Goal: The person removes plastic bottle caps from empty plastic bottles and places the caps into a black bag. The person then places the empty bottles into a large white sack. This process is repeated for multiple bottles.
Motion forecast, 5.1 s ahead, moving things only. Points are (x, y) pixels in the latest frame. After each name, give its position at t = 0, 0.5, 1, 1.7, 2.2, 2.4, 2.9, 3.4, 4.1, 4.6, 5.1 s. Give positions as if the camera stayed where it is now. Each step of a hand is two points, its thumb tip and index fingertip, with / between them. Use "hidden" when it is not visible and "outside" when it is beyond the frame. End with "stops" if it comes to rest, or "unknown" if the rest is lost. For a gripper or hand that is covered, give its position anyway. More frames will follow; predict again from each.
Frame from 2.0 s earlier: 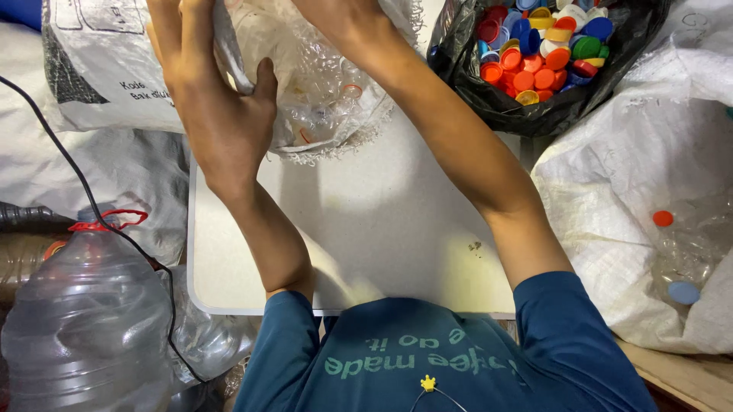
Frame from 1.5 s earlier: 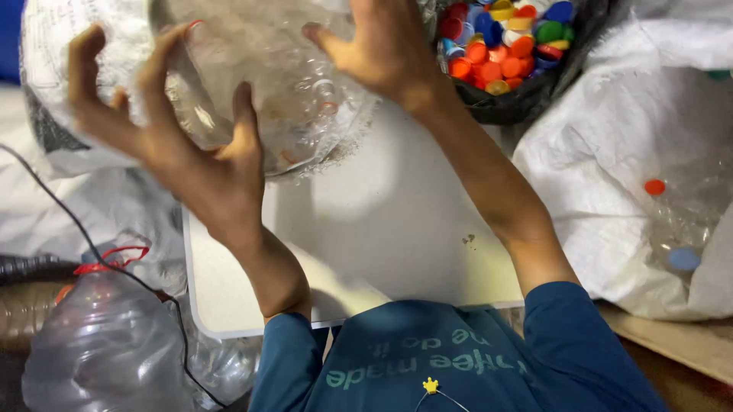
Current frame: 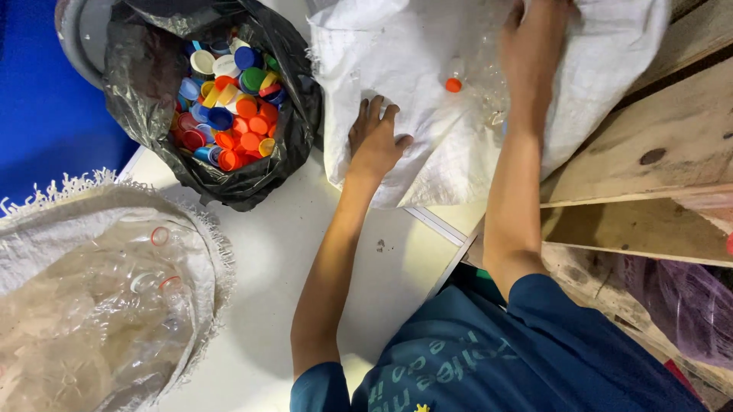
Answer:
white woven sack with purple print: (481, 92) (456, 84) (451, 75) (447, 77) (446, 76) (445, 80) (431, 110) (412, 140) stops
clear plastic bottle: (419, 105) (419, 105) (419, 105) (419, 105) (419, 105) (419, 105) (419, 105) (401, 153) (182, 177) (166, 200) (153, 217)
light blue bottle cap: (444, 134) (444, 134) (444, 134) (444, 134) (444, 134) (444, 134) (444, 134) (379, 134) (242, 134) (196, 148) (193, 168)
left hand: (408, 143)/(396, 113) (403, 139)/(386, 109) (401, 139)/(381, 104) (404, 134)/(357, 85) (404, 134)/(357, 79) (405, 137)/(358, 78) (406, 152)/(363, 88) (406, 170)/(400, 143) (221, 180)/(170, 193) (218, 199)/(129, 177) (169, 193)/(149, 174)

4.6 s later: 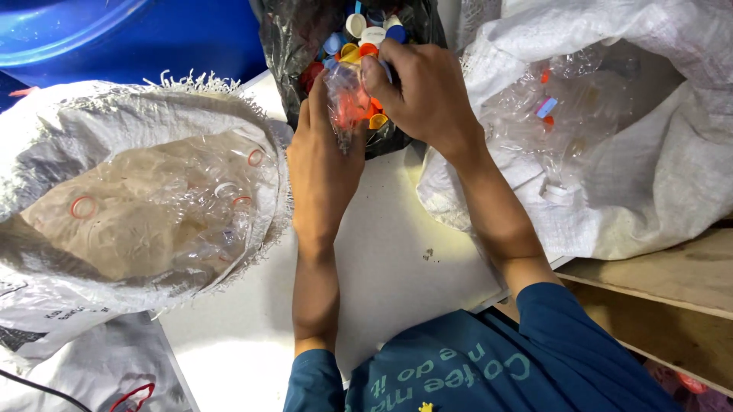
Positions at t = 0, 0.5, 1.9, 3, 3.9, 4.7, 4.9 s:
clear plastic bottle: (349, 97) (340, 104) (385, 181) (390, 217) (389, 198) (387, 127) (394, 118)
light blue bottle cap: (383, 69) (373, 85) (415, 91) (375, 49) (372, 35) stops
left hand: (362, 123)/(315, 70) (348, 95)/(332, 74) (405, 200)/(400, 159) (388, 115)/(370, 68) (394, 211)/(395, 187) (351, 105)/(373, 87) (354, 105)/(402, 92)
right hand: (365, 59)/(385, 69) (352, 79)/(368, 71) (416, 112)/(403, 69) (389, 57)/(385, 41) (414, 52)/(391, 24) (366, 107)/(342, 69) (375, 85)/(355, 60)

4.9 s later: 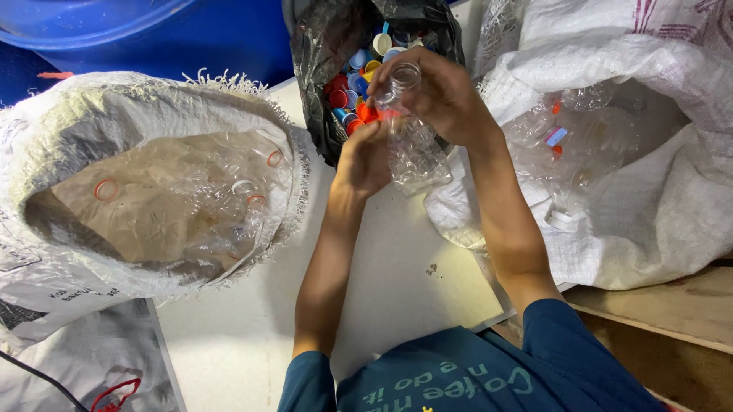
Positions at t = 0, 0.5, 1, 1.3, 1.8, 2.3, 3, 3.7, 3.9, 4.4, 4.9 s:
clear plastic bottle: (412, 135) (415, 145) (406, 123) (406, 123) (433, 197) (416, 243) (384, 208) (382, 187) (385, 188) (369, 167) (319, 159)
left hand: (374, 121)/(419, 114) (394, 166)/(440, 155) (420, 143)/(414, 129) (418, 142)/(414, 130) (435, 202)/(462, 195) (383, 187)/(408, 197) (338, 170)/(369, 194) (354, 161)/(360, 191) (358, 167)/(364, 191) (335, 127)/(346, 167) (300, 158)/(289, 158)
right hand: (399, 103)/(382, 80) (401, 118)/(406, 111) (382, 104)/(394, 101) (380, 100)/(392, 98) (450, 198)/(398, 185) (427, 287)/(396, 277) (402, 253)/(373, 222) (375, 212)/(376, 170) (373, 217)/(378, 176) (349, 184)/(356, 144) (327, 189)/(315, 150)

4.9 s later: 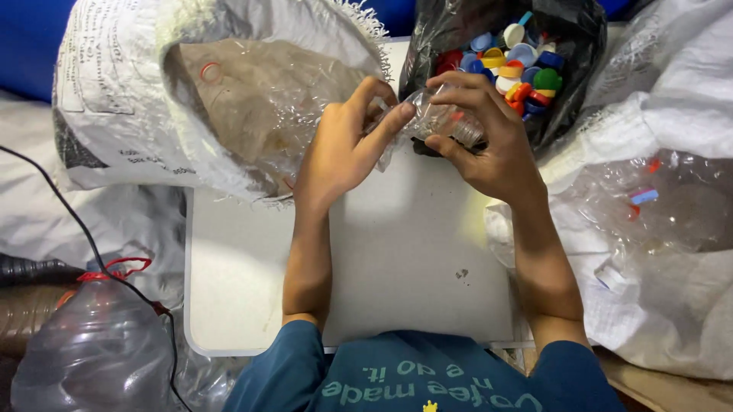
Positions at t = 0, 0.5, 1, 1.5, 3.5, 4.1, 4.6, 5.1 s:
white woven sack with frayed rim and black print: (218, 97) (218, 97) (211, 123) (211, 120) (225, 127) (240, 127) (244, 131) (237, 140)
clear plastic bottle: (433, 118) (310, 99) (315, 83) (297, 89) hidden hidden hidden hidden
left hand: (408, 111)/(391, 106) (221, 110)/(186, 83) (203, 131)/(171, 66) (200, 136)/(154, 60) (194, 137)/(184, 98) (192, 131)/(92, 112) (119, 141)/(104, 159) (105, 153)/(79, 133)
right hand: (418, 152)/(429, 109) (330, 134)/(297, 98) (327, 108)/(335, 101) (290, 125)/(290, 116) (236, 125)/(209, 96) (351, 46)/(359, 45) unknown

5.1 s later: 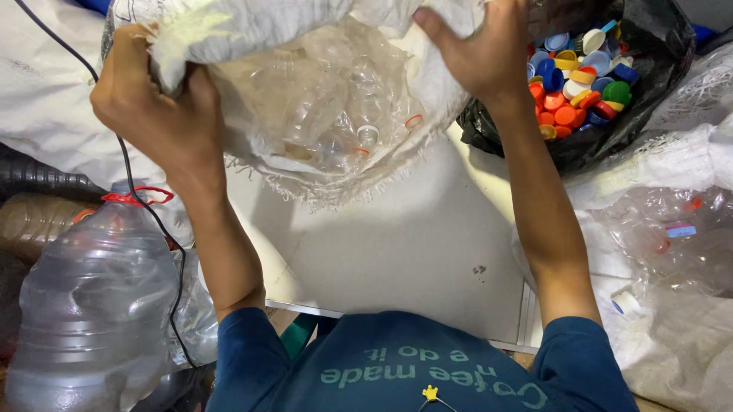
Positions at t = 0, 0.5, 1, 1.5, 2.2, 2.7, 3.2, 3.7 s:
white woven sack with frayed rim and black print: (298, 92) (285, 93) (253, 113) (225, 106) (207, 112) (239, 120) (249, 105) (241, 119)
left hand: (183, 68)/(167, 40) (253, 75)/(210, 48) (228, 115)/(193, 125) (79, 99)/(59, 86) (212, 157)/(83, 112) (265, 170)/(130, 110) (191, 121)/(65, 90) (143, 136)/(23, 104)

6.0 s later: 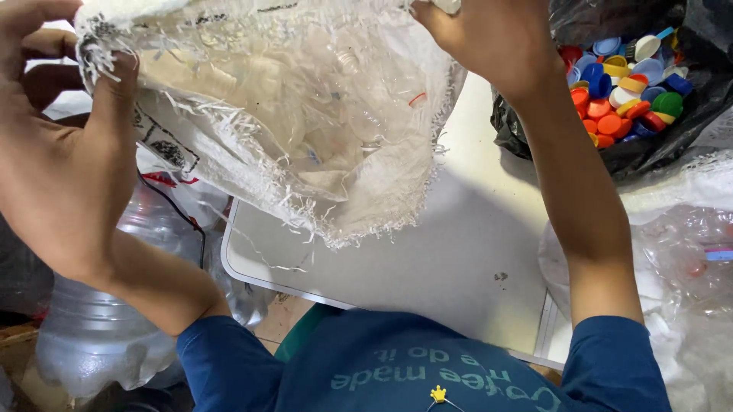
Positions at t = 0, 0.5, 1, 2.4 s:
white woven sack with frayed rim and black print: (286, 114) (265, 95) (307, 81) (307, 81)
left hand: (115, 103)/(83, 60) outside/(96, 18) (387, 241)/(378, 236) (661, 280)/(700, 240)

